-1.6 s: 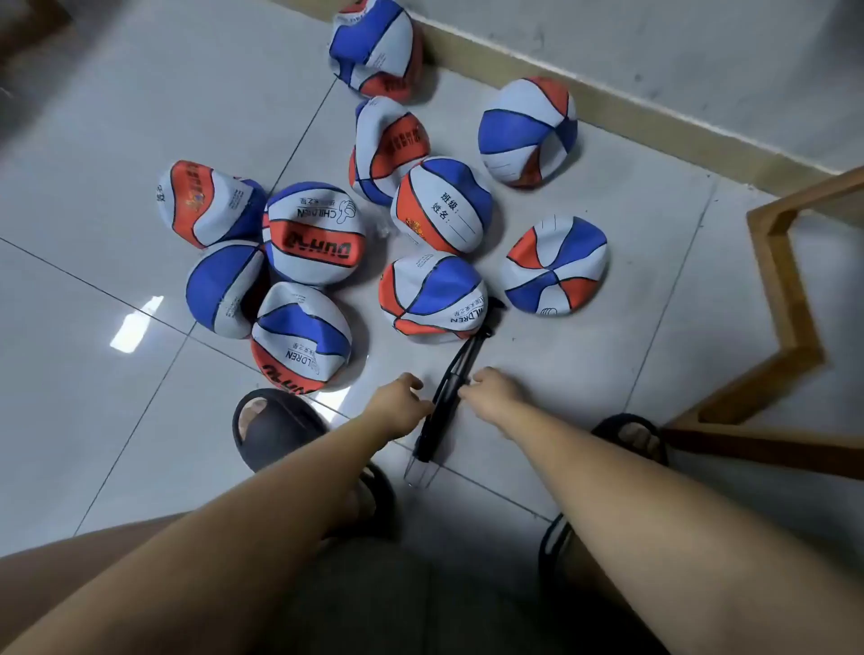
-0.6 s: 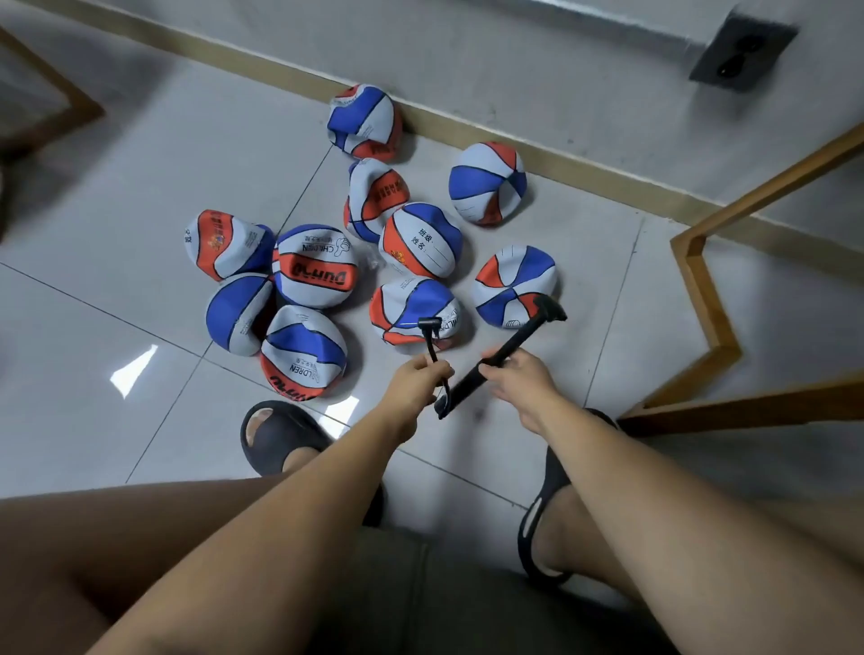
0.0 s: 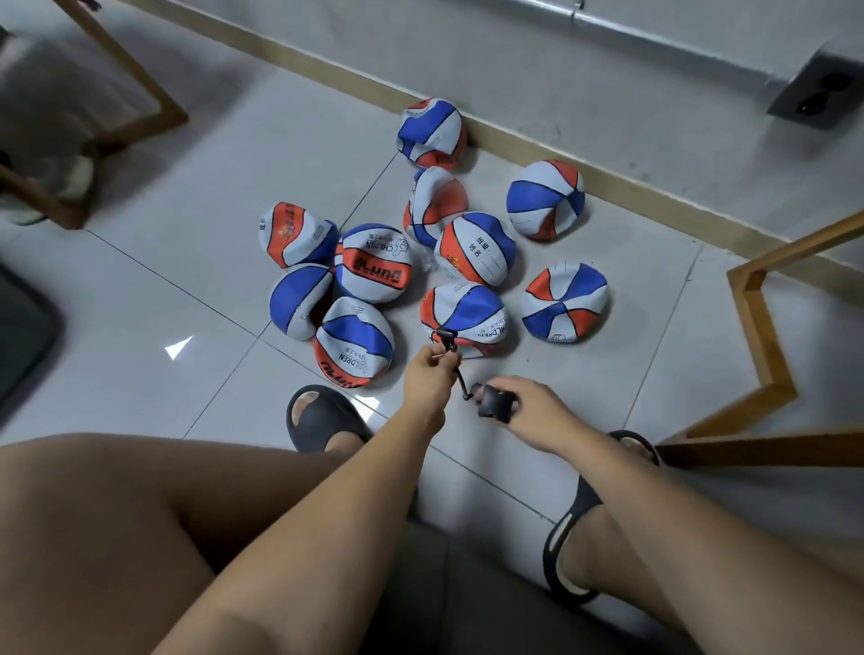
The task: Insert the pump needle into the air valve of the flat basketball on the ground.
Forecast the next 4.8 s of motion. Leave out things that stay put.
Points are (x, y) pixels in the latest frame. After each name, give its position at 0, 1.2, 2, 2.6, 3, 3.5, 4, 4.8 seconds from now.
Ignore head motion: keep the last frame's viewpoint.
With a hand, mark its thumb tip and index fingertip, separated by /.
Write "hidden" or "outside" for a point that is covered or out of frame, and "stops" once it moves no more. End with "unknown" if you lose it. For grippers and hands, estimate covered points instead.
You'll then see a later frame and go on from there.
black hand air pump: (491, 401) (481, 371) (478, 360) (512, 362) (569, 366) (589, 370) (549, 349) (607, 356)
red, white and blue basketball: (354, 343) (354, 343) (352, 336) (414, 347) (474, 276) (476, 249) (489, 147) (532, 182)
left hand: (456, 358)/(455, 358) (479, 364)/(483, 357) (384, 358)/(367, 360) (407, 322)/(400, 338) (417, 233)/(428, 240) (410, 209)/(392, 226) (381, 92)/(467, 131) (468, 184)/(505, 146)
right hand: (489, 419)/(481, 404) (475, 339)/(478, 337) (479, 340)/(488, 339) (512, 325)/(519, 335) (577, 307)/(568, 236) (604, 292)/(588, 187) (578, 273)/(549, 201) (630, 257)/(583, 148)

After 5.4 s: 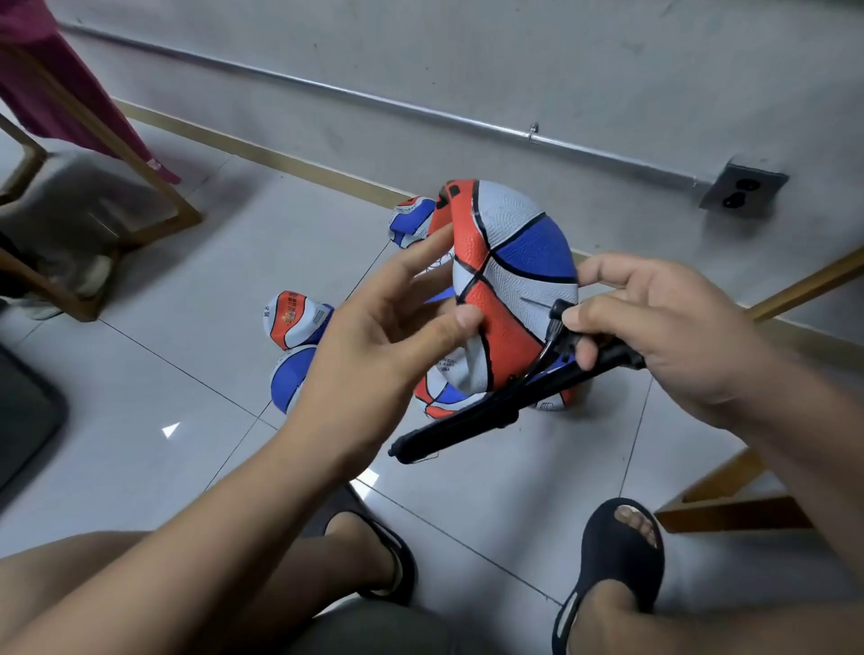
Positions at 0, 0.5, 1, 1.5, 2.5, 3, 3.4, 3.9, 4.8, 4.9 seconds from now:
black hand air pump: (510, 402) (511, 410) (573, 399) (561, 380) (582, 358) (555, 341) (542, 342) (516, 355) (523, 461) (521, 465)
red, white and blue basketball: (502, 284) (487, 292) (482, 252) (487, 241) (482, 215) (501, 230) (503, 241) (504, 266) (525, 291) (531, 290)
left hand: (466, 319)/(457, 245) (450, 281)/(405, 269) (425, 286)/(438, 288) (405, 258)/(443, 274) (438, 326)/(429, 256) (453, 333)/(439, 253) (461, 328)/(444, 257) (468, 332)/(446, 265) (453, 302)/(483, 306) (472, 312)/(489, 308)
right hand: (573, 321)/(559, 312) (562, 312)/(547, 305) (606, 280)/(573, 267) (614, 275)/(566, 257) (546, 344)/(562, 349) (552, 349)/(583, 350) (541, 342)/(561, 348) (507, 355)/(522, 355) (524, 344)/(525, 359) (528, 337)/(522, 345)

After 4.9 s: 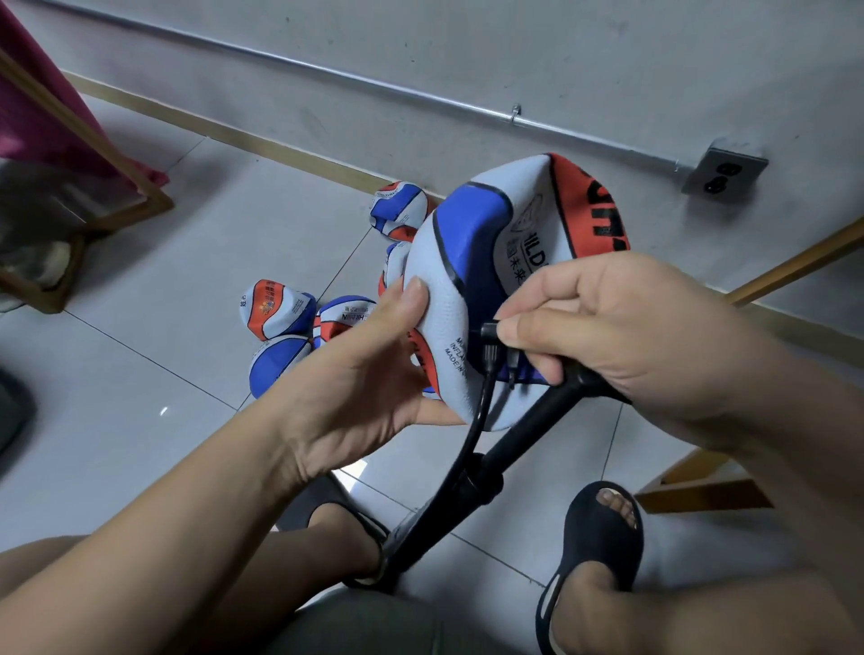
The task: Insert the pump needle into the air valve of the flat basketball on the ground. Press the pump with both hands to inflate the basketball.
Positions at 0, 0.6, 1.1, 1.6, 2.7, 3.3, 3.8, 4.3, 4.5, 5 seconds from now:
black hand air pump: (499, 459) (505, 452) (488, 499) (502, 529) (510, 529) (510, 532) (512, 528) (512, 534) (507, 533) (497, 514)
red, white and blue basketball: (513, 277) (506, 293) (495, 409) (481, 450) (455, 449) stops
left hand: (448, 301)/(468, 296) (461, 314)/(473, 298) (463, 388)/(451, 397) (466, 472)/(441, 460) (505, 558)/(485, 527) (489, 539)/(500, 510) (503, 512)/(500, 521) (510, 522)/(512, 535) (511, 522)/(508, 540) (494, 505)/(497, 509)
right hand: (507, 326)/(500, 335) (495, 340)/(502, 359) (482, 437)/(489, 447) (495, 479)/(500, 479) (539, 503)/(543, 517) (533, 535)/(514, 539) unknown

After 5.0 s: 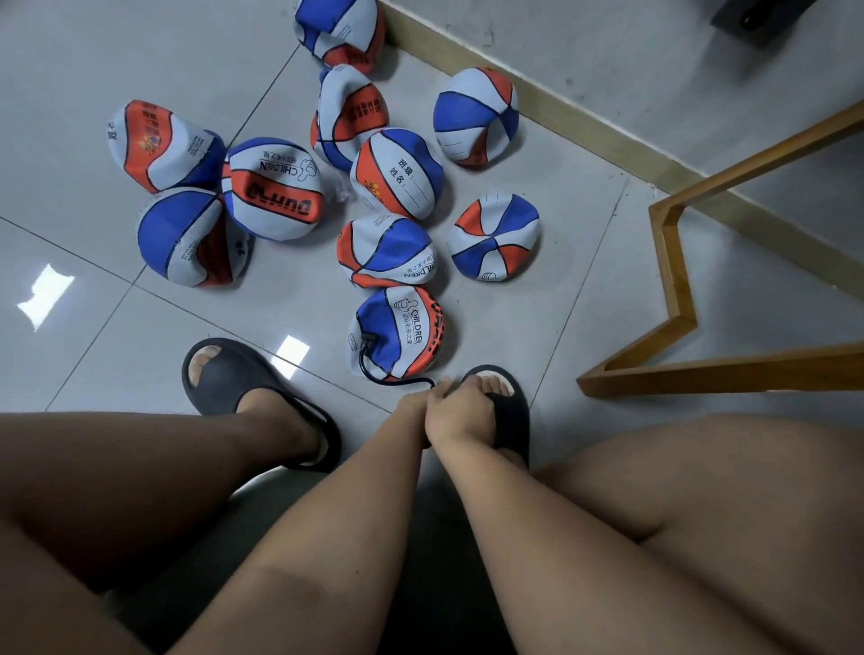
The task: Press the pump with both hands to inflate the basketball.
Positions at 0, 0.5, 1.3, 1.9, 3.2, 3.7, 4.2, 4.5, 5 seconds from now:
black hand air pump: (445, 398) (461, 390) (454, 381) (440, 388) (445, 388) (446, 383) (448, 382) (447, 368) (453, 383)
left hand: (442, 388)/(445, 393) (472, 407)/(466, 388) (471, 395)/(467, 404) (460, 384)/(472, 390) (465, 384)/(472, 388) (461, 379)/(462, 384) (461, 377)/(463, 381) (462, 375)/(461, 379) (467, 374)/(473, 387)
right hand: (451, 380)/(462, 388) (473, 379)/(494, 372) (437, 367)/(458, 366) (449, 371)/(459, 368) (457, 360)/(462, 365) (461, 354)/(464, 361) (465, 352)/(465, 358) (467, 318)/(466, 331) (469, 359)/(471, 364)

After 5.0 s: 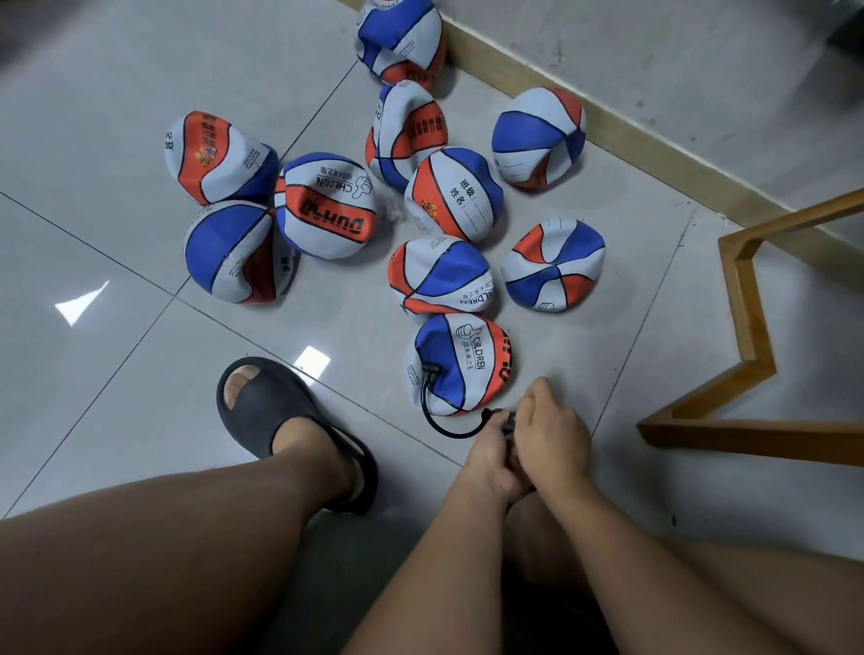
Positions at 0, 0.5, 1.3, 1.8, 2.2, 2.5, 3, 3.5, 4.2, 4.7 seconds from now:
black hand air pump: (509, 424) (512, 410) (514, 408) (514, 403) (518, 419) (523, 414) (516, 413) (518, 407) (508, 413) (520, 406)
left hand: (522, 414)/(529, 429) (524, 397)/(524, 410) (516, 401)/(526, 418) (508, 397)/(518, 415) (504, 406)/(509, 423) (525, 428)/(532, 403) (520, 422)/(520, 409) (511, 427)/(521, 421) (511, 421)/(516, 418) (522, 424)/(526, 403)
right hand: (532, 400)/(533, 406) (542, 374)/(538, 383) (546, 368)/(545, 380) (540, 359)/(538, 371) (524, 379)/(544, 396) (535, 386)/(553, 403) (526, 401)/(521, 402) (508, 402)/(525, 396) (503, 412)/(491, 408) (531, 388)/(512, 390)

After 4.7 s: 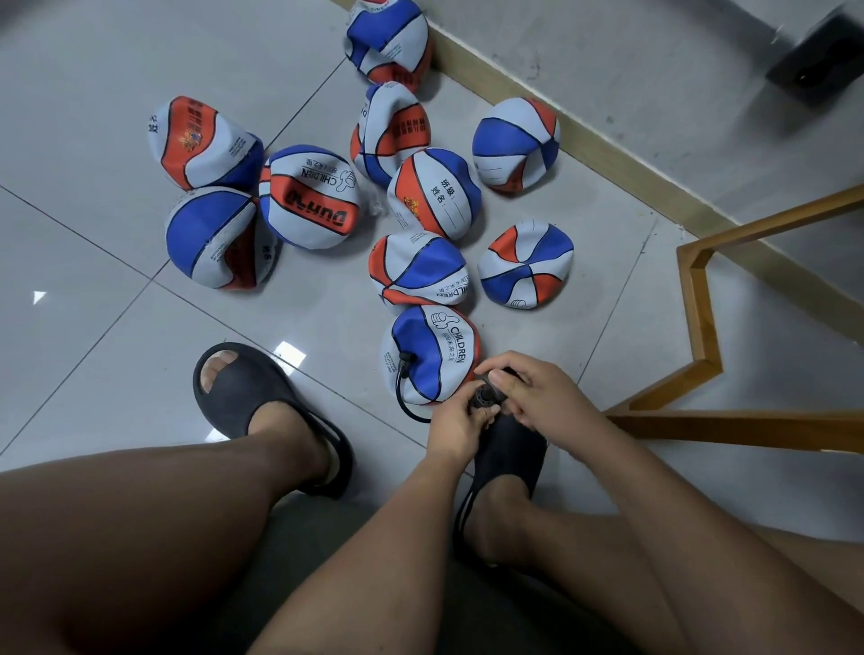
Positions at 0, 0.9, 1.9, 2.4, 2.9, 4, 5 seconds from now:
left hand: (490, 412)/(495, 392) (477, 412)/(487, 393) (479, 416)/(486, 406) (479, 412)/(487, 390) (477, 415)/(489, 401) (472, 415)/(485, 407) (478, 413)/(489, 395)
right hand: (499, 374)/(482, 376) (486, 378)/(471, 378) (482, 391)/(469, 387) (476, 371)/(471, 370) (472, 389)/(473, 392) (477, 365)/(474, 375) (479, 370)/(476, 377)

